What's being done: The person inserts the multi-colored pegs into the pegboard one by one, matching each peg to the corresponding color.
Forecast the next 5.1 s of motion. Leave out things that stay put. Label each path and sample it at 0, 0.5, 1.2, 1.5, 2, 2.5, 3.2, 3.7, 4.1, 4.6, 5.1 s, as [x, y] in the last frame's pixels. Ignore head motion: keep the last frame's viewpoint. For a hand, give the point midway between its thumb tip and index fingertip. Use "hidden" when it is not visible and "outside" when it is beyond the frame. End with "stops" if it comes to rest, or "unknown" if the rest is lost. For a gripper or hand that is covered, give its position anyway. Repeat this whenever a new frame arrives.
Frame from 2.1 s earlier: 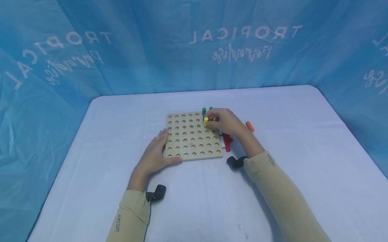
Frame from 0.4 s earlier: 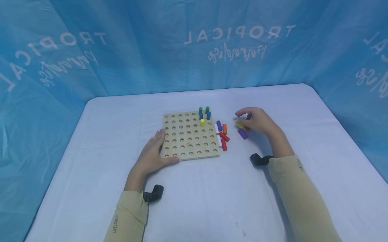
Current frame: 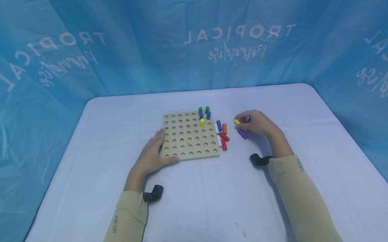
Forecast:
yellow peg: [238, 123] [236, 122] [231, 116] [225, 114] [214, 115] [210, 119] stops
right hand: [237, 123] [236, 122] [230, 115] [225, 113] [214, 116] [211, 119] [210, 122] [211, 122] [219, 118] [220, 122] [219, 124]

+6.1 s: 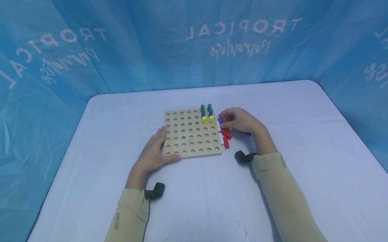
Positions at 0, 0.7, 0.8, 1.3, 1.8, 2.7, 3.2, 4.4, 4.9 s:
purple peg: [221, 121] [222, 117] [222, 116] [216, 114] [210, 117] [206, 124] stops
right hand: [221, 122] [220, 117] [220, 116] [215, 114] [208, 118] [206, 123] stops

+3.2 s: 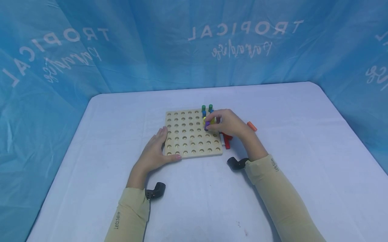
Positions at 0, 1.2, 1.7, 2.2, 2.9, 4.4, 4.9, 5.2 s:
purple peg: [247, 133] [247, 133] [247, 133] [247, 133] [247, 133] [245, 131] [244, 126] [245, 124]
right hand: [206, 126] [205, 127] [206, 126] [216, 118] [239, 119] [244, 132] [244, 127] [245, 124]

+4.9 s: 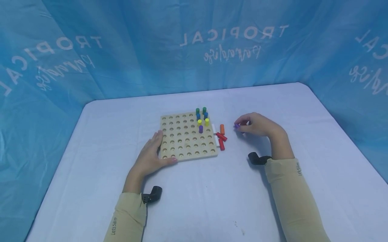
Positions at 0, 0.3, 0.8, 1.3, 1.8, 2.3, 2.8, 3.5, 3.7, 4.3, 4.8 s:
purple peg: [236, 127] [238, 125] [235, 120] [230, 117] [214, 123] [209, 126] stops
right hand: [237, 128] [238, 126] [235, 120] [230, 118] [215, 123] [211, 125] [209, 128] [208, 130] [208, 130] [208, 130] [214, 122]

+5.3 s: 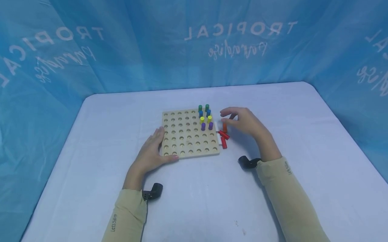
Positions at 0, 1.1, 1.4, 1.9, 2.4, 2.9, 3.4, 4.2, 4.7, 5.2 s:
white peg: [216, 125] [216, 125] [216, 125] [216, 125] [216, 125] [216, 125] [216, 124] [216, 118] [212, 119] [208, 122]
right hand: [222, 119] [216, 126] [216, 127] [216, 127] [216, 126] [216, 126] [216, 125] [216, 118] [212, 119] [208, 122]

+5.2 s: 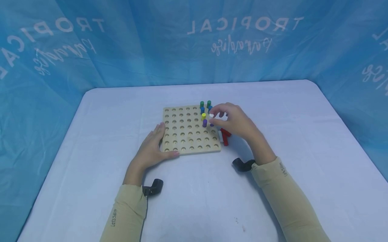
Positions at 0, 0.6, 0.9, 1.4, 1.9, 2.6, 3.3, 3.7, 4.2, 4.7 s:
white peg: [210, 119] [207, 125] [207, 126] [206, 128] stops
right hand: [210, 119] [208, 127] [207, 128] [207, 130] [207, 132] [207, 130] [218, 117] [222, 116] [222, 127] [221, 134]

